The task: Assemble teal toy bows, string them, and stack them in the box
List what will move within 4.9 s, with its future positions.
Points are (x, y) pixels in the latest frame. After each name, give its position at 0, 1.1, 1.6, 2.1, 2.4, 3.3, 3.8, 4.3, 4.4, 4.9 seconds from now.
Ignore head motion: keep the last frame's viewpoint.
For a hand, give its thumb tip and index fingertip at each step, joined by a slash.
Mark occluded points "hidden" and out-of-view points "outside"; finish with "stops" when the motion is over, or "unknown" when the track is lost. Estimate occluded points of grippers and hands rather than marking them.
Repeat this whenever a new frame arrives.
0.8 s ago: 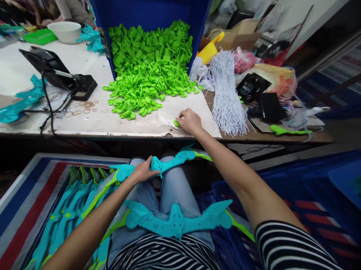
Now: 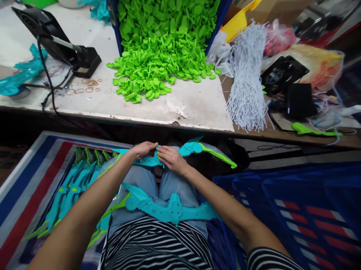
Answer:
teal toy bow with green limbs: (157, 157) (157, 155) (162, 158) (164, 161) (164, 162) (163, 161) (162, 161) (163, 158) (162, 156) (158, 160)
small green plastic cap: hidden hidden (157, 90) (182, 105) (180, 103) (164, 164) (161, 167) (162, 154) (162, 154) (158, 159)
left hand: (163, 143)/(159, 151) (164, 158)/(163, 150) (160, 164)/(164, 154) (169, 162)/(163, 160) (170, 162)/(163, 159) (167, 158)/(161, 160) (165, 164)/(162, 160) (160, 163)/(167, 156) (158, 163)/(168, 158) (168, 228)/(172, 193)
right hand: (159, 158)/(155, 155) (158, 118)/(156, 119) (156, 94)/(153, 89) (184, 102)/(179, 96) (175, 102)/(181, 101) (161, 167)/(162, 159) (159, 168)/(162, 150) (167, 115)/(164, 114) (163, 100)/(162, 99) (183, 106)/(183, 104)

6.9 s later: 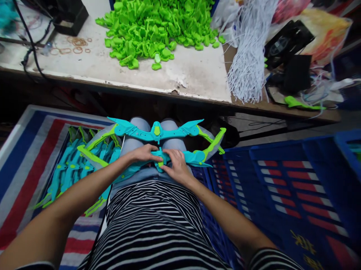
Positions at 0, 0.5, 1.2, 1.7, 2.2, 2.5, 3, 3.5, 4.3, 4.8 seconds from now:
teal toy bow with green limbs: (157, 132) (157, 132) (157, 132) (157, 132) (157, 132) (157, 132) (157, 132) (157, 132) (156, 132) (145, 134)
teal toy bow with green limbs: (160, 159) (161, 156) (160, 158) (160, 157) (159, 158) (158, 159) (157, 158) (158, 159) (161, 152) (155, 154)
small green plastic cap: hidden hidden hidden (172, 82) (159, 158) (157, 159) (157, 157) (158, 160) (163, 150) (159, 153)
left hand: (165, 161)/(159, 157) (158, 163)/(165, 154) (162, 156)/(160, 147) (163, 154)/(164, 151) (164, 151)/(161, 154) (164, 151)/(161, 154) (164, 153)/(158, 153) (164, 156)/(161, 154) (162, 132)/(160, 124) (150, 133)/(148, 124)
right hand: (159, 165)/(160, 150) (175, 99)/(172, 98) (166, 70)/(163, 69) (170, 85)/(169, 84) (159, 165)/(156, 155) (157, 164)/(156, 155) (156, 163)/(158, 141) (155, 162)/(156, 142) (157, 162)/(162, 138) (223, 83)/(221, 87)

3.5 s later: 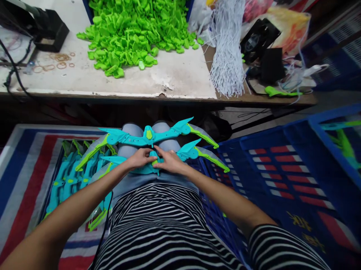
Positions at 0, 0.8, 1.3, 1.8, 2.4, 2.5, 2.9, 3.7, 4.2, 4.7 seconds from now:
teal toy bow with green limbs: (149, 137) (150, 136) (139, 139) stops
teal toy bow with green limbs: (154, 162) (157, 155) (151, 158) (151, 158) (151, 158) (151, 158) (151, 158) (149, 159) (149, 160) (147, 166)
small green plastic cap: (149, 134) hidden hidden (141, 138) stops
small green plastic cap: (155, 163) (157, 153) (148, 159) stops
white string: hidden hidden hidden hidden (210, 122) (211, 123) (210, 121) (201, 125) (166, 175) (162, 184)
left hand: (160, 158)/(157, 156) (155, 135)/(152, 127) (144, 137)/(141, 129) (144, 137)/(140, 129) (192, 153)/(191, 154) (204, 163)/(203, 167) (205, 163)/(205, 164) (216, 160)/(217, 161) (161, 175)/(151, 183) (126, 177)/(124, 171)
right hand: (152, 166)/(151, 145) (154, 165)/(156, 141) (206, 82)/(205, 85) (216, 83)/(217, 82) (229, 145)/(226, 147) (230, 154)/(226, 156) (226, 154)/(222, 154) (219, 158)/(218, 153) (217, 167)/(235, 154) (219, 159)/(216, 153)

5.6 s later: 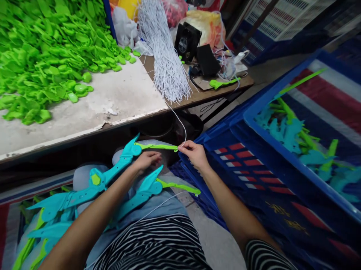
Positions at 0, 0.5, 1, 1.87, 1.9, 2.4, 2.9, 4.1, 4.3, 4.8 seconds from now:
teal toy bow with green limbs: (97, 182) (98, 182) (97, 182) (103, 177) (103, 177) (107, 171) (110, 163) (85, 179) (85, 182) (86, 179)
white string: (179, 121) (176, 126) (174, 126) (105, 177) (99, 180) (143, 177) (108, 180) (100, 185) (92, 191) (85, 182)
left hand: (162, 156)/(162, 157) (173, 154)/(174, 155) (177, 153)/(177, 156) unknown
right hand: (178, 148)/(180, 151) (176, 149)/(176, 151) (176, 149)/(175, 151) (176, 151)/(177, 135) (176, 149)/(176, 135) (93, 190)/(80, 185) (88, 181)/(84, 176) (47, 194)/(41, 190) outside outside

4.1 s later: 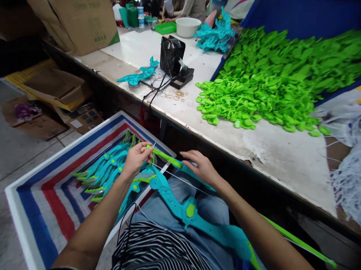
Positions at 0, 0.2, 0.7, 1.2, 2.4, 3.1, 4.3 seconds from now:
teal toy bow with green limbs: (202, 178) (202, 182) (210, 184) (216, 193) stops
white string: (200, 191) (188, 185) (189, 174) (154, 149) (229, 223) (239, 241) (165, 176)
left hand: (155, 147)/(152, 145) (156, 149)/(154, 147) (157, 150)/(158, 149) (156, 142)/(155, 145) (159, 146)/(157, 146) (161, 154)/(161, 154) (144, 207)/(142, 210)
right hand: (182, 162)/(177, 154) (158, 147)/(155, 145) (173, 124)/(174, 129) (157, 149)/(157, 152) (159, 145)/(155, 146) (161, 153)/(157, 154) (136, 186)/(131, 176)

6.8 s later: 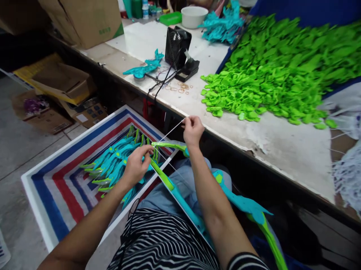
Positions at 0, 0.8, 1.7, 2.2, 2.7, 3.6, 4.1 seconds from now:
teal toy bow with green limbs: (219, 181) (219, 181) (219, 181) (219, 181) (219, 181) (216, 194) (204, 183)
teal toy bow with green limbs: (195, 220) (196, 223) (201, 228) (198, 231) (200, 234) (206, 209) (200, 193)
small green plastic cap: (219, 178) (219, 178) (219, 178) (219, 178) (219, 178) (215, 197) hidden
small green plastic cap: hidden hidden hidden hidden hidden (206, 215) (199, 193)
white string: (178, 204) (194, 216) (193, 230) (176, 224) (178, 229) (234, 206) (230, 184)
white string: (170, 164) hidden hidden hidden hidden (221, 173) (234, 179)
left hand: (151, 153)/(154, 152) (150, 141)/(147, 143) (154, 149)/(152, 148) (152, 154)/(154, 155) (151, 155)/(154, 156) (194, 198)/(201, 185) (191, 173)/(195, 169)
right hand: (182, 120)/(180, 123) (153, 144)/(149, 147) (152, 145)/(150, 148) (154, 153)/(150, 155) (154, 151)/(152, 155) (219, 194)/(209, 186) (219, 167)/(218, 169)

